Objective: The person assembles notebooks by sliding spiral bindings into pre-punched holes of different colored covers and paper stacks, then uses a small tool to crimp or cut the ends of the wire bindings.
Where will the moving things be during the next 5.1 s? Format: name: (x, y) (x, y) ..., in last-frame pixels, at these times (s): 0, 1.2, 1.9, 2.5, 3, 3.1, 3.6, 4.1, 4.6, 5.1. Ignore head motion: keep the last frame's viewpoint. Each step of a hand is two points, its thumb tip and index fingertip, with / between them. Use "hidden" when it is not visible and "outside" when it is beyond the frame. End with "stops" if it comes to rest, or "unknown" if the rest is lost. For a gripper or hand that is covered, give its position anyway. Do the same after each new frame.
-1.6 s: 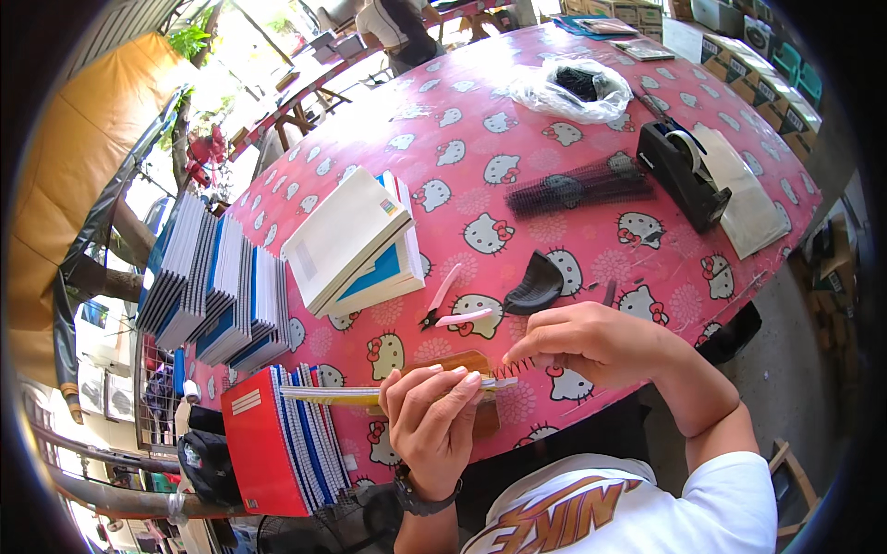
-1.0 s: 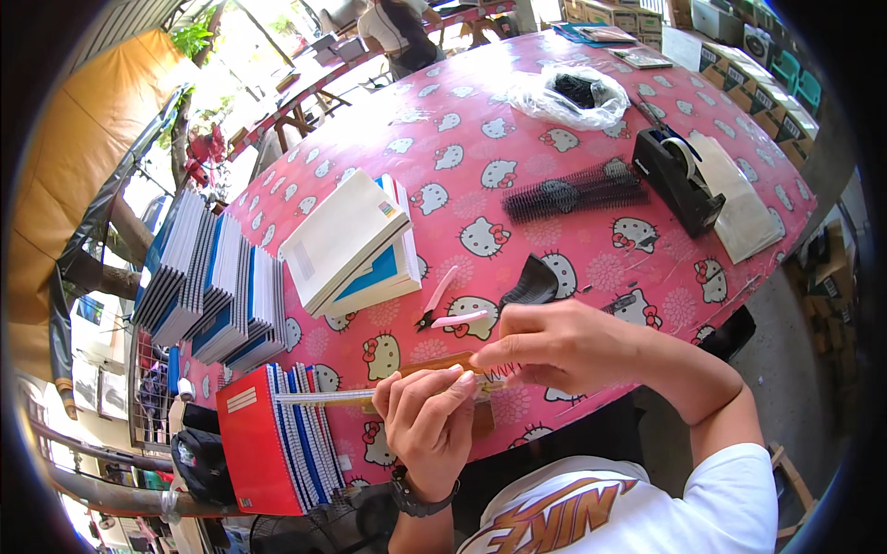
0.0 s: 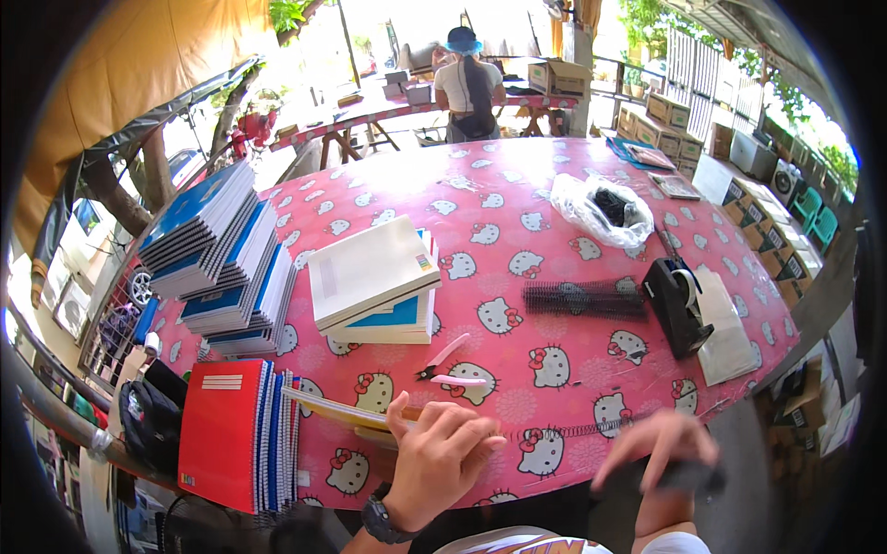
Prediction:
yellow notebook: (377, 420) (369, 423) (404, 419) (416, 417) (402, 411) (406, 410) (411, 412) (413, 410) (421, 411) (428, 410)
black rubber piece: (679, 476) (486, 409) (446, 400) (437, 391) (410, 377) (380, 412) (362, 402) (359, 385) (337, 377) (323, 377)
black spiral coil: (582, 429) (547, 431) (527, 429) (520, 409) (496, 393) (493, 419) (477, 419) (475, 404) (452, 400) (431, 399)
left hand: (496, 441)/(488, 431) (466, 438)/(441, 420) (431, 428)/(406, 402) (407, 418)/(381, 396) (333, 400)/(279, 375) (320, 404)/(290, 379) (316, 401)/(301, 378) stops
right hand: (632, 483)/(575, 465) (528, 420)/(493, 407) (489, 410)/(465, 394) (463, 384)/(434, 381) (427, 383)/(415, 371) (422, 389)/(401, 383) (403, 384)/(392, 380) (383, 372)/(381, 366) (352, 378)/(361, 360) (338, 367)/(340, 368)

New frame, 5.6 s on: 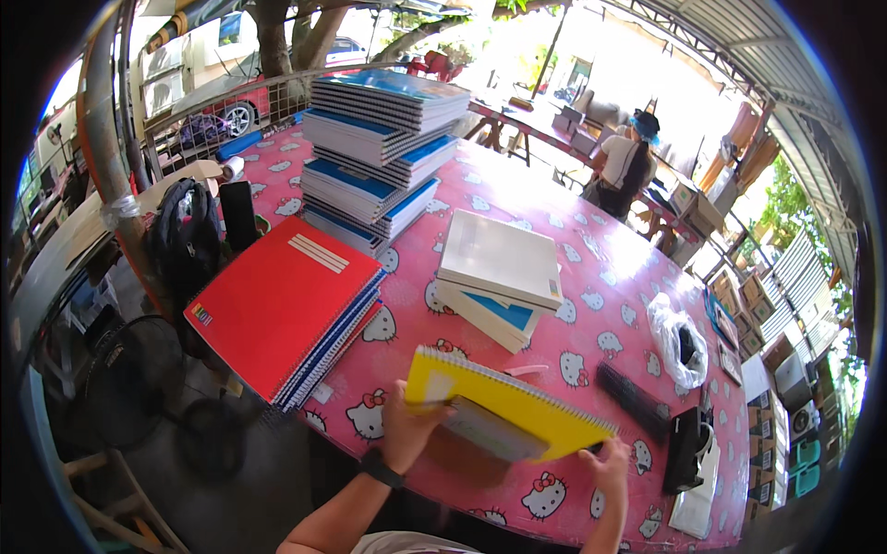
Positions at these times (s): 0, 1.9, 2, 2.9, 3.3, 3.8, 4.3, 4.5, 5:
yellow notebook: (506, 404) (468, 364) (376, 286) (276, 293) stops
white notebook: (500, 256) (500, 256) (500, 256) (500, 256) (500, 256) (498, 253) (483, 322) (503, 322) (551, 382)
black spiral coil: (518, 385) (470, 299) (335, 187) (231, 255) (231, 255) (231, 255) (231, 255) (231, 255) hidden
left hand: (454, 409)/(430, 390) (343, 337)/(347, 321) (225, 307)/(234, 287) (371, 361)/(351, 327) (428, 328)/(427, 323) (427, 331)/(426, 327) (413, 302)/(442, 303) (451, 320)/(450, 294) (470, 380)/(471, 348)
right hand: (594, 447)/(607, 437) (637, 406)/(649, 376) (652, 408)/(656, 390) (533, 445)/(534, 412) (517, 318)/(515, 309) (503, 300)/(504, 292) (522, 362)/(522, 356) (547, 383)/(557, 361) (569, 422)/(572, 408)

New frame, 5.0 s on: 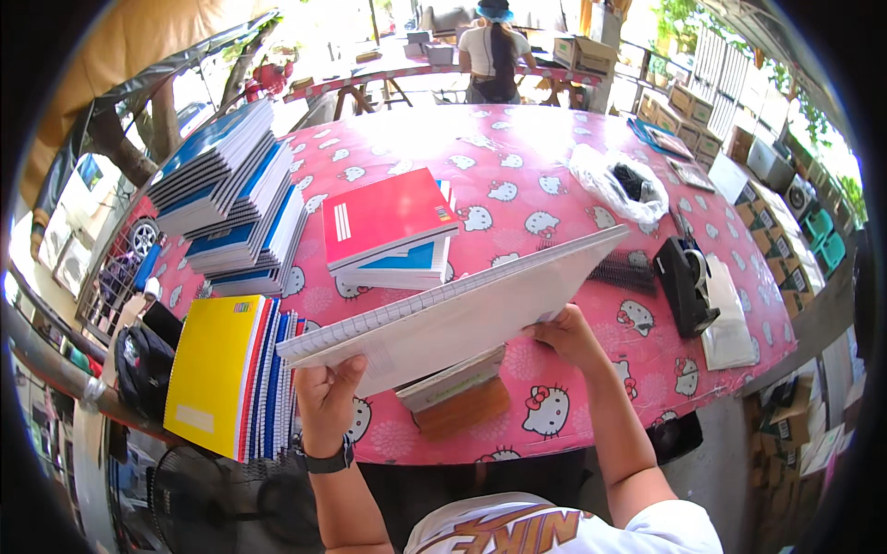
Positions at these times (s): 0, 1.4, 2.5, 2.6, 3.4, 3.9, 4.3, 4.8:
white notebook: (450, 316) (431, 357) (478, 321) (462, 324) (432, 335) (418, 339) (415, 340) (390, 349)
black spiral coil: hidden hidden (605, 216) (595, 220) (567, 356) (567, 359) (559, 372) (569, 392)
left hand: (361, 362)/(349, 331) (327, 357)/(308, 332) (522, 375)/(502, 342) (519, 373)/(501, 345) (501, 375)/(509, 370) (503, 377)/(510, 375) (505, 375)/(512, 372) (522, 388)/(521, 379)
right hand: (525, 331)/(519, 317) (501, 394)/(483, 375) (600, 251)/(593, 222) (600, 255)/(592, 222) (555, 366)/(551, 351) (558, 363)/(545, 352) (553, 386)/(528, 355) (560, 342)/(586, 311)

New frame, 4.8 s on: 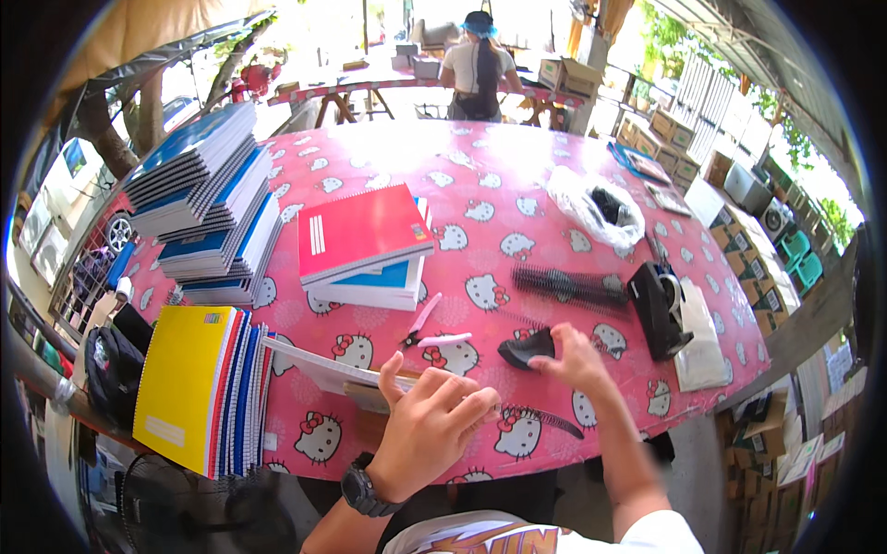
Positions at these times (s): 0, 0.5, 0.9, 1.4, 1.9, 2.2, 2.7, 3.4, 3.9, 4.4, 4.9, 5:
white notebook: (366, 384) (368, 378) (370, 379) (365, 378) (354, 383) (365, 377) (397, 382) (400, 378) (409, 368) stops
black rubber piece: (528, 349) (608, 353) (529, 385) (499, 372) (513, 392) (481, 378) (436, 357) (398, 346) (383, 325) (352, 335) (333, 332) (325, 333)
black spiral coil: (541, 417) (550, 404) (556, 396) (554, 402) (556, 413) (555, 411) (536, 385) (511, 377) (492, 352) (475, 356) (463, 353) (451, 346)
left hand: (493, 412)/(492, 403) (493, 405)/(489, 391) (493, 402)/(487, 387) (491, 410)/(479, 390) (450, 405)/(433, 393) (431, 398)/(410, 378) (410, 388)/(379, 357) (411, 383)/(369, 337) (325, 359)/(277, 325) (310, 350)/(293, 325) stops
right hand: (530, 365)/(557, 333) (613, 374)/(581, 350) (521, 407)/(535, 369) (531, 386)/(485, 362) (579, 412)/(495, 382) (489, 402)/(469, 368) (458, 365)/(447, 351) (424, 362)/(421, 329) (387, 343)/(394, 311) (395, 326)/(375, 318) (358, 320)/(349, 320) (346, 329)/(349, 322)

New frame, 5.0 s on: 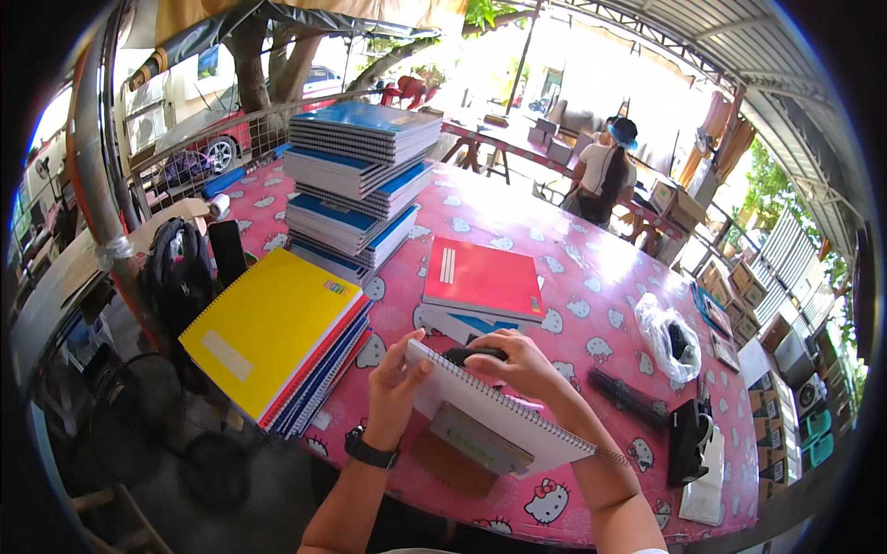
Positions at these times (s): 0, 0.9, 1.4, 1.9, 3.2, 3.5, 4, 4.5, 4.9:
white notebook: (491, 415) (536, 436) (543, 444) (556, 455) (272, 335) (277, 319) stops
pinkish-red notebook: (482, 280) (482, 280) (482, 280) (482, 280) (489, 280) (486, 281) (473, 381) (531, 402) (505, 416)
black rubber piece: (474, 356) (567, 413) stops
black spiral coil: (524, 411) (563, 426) (563, 448) (563, 438) (308, 362) (312, 355) stops
left hand: (431, 365)/(423, 334) (507, 400)/(509, 374) (560, 444)/(578, 424) (567, 443)/(577, 425) (213, 320)/(204, 296) (217, 376)/(188, 346) (412, 358)/(450, 356) (448, 424)/(447, 355) (424, 380)/(421, 351)
right hand: (475, 359)/(467, 355) (664, 425)/(675, 408) (594, 464)/(616, 432) (571, 462)/(594, 444) (446, 310)/(450, 296) (450, 310)/(453, 306) (516, 431)/(503, 418) (567, 439)/(581, 407) (539, 462)/(541, 450)

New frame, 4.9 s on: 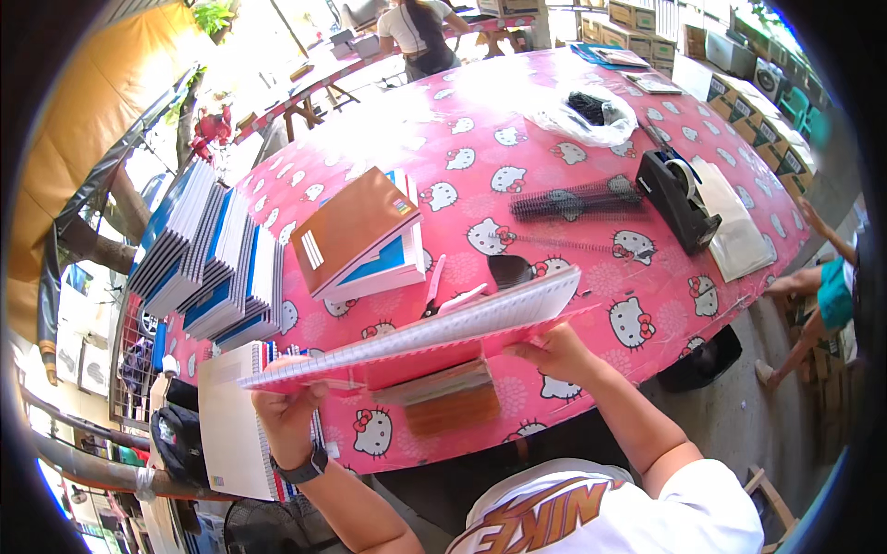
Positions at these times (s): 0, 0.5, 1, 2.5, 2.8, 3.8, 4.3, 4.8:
pinkish-red notebook: (423, 346) (396, 364) (445, 341) (409, 360) (434, 358) (392, 374) (390, 375) (391, 366)
black rubber piece: (510, 270) (510, 270) (510, 270) (510, 270) (510, 270) (546, 317) (509, 312) (491, 320)
black spiral coil: (575, 245) (575, 250) (584, 270) hidden (567, 362) (562, 338) (599, 322) (571, 336)
left hand: (325, 384)/(303, 365) (277, 384)/(289, 360) (501, 352)/(406, 310) (482, 353)/(468, 338) (500, 353)/(468, 351) (495, 370)/(477, 360) (472, 366)/(447, 362) (469, 362)/(440, 351)
right hand: (507, 351)/(498, 340) (528, 251)/(530, 241) (529, 249)/(517, 227) (510, 358)/(479, 326) (526, 238)/(532, 213) (571, 308)/(523, 308) (509, 328)/(492, 308) (495, 338)/(481, 315)

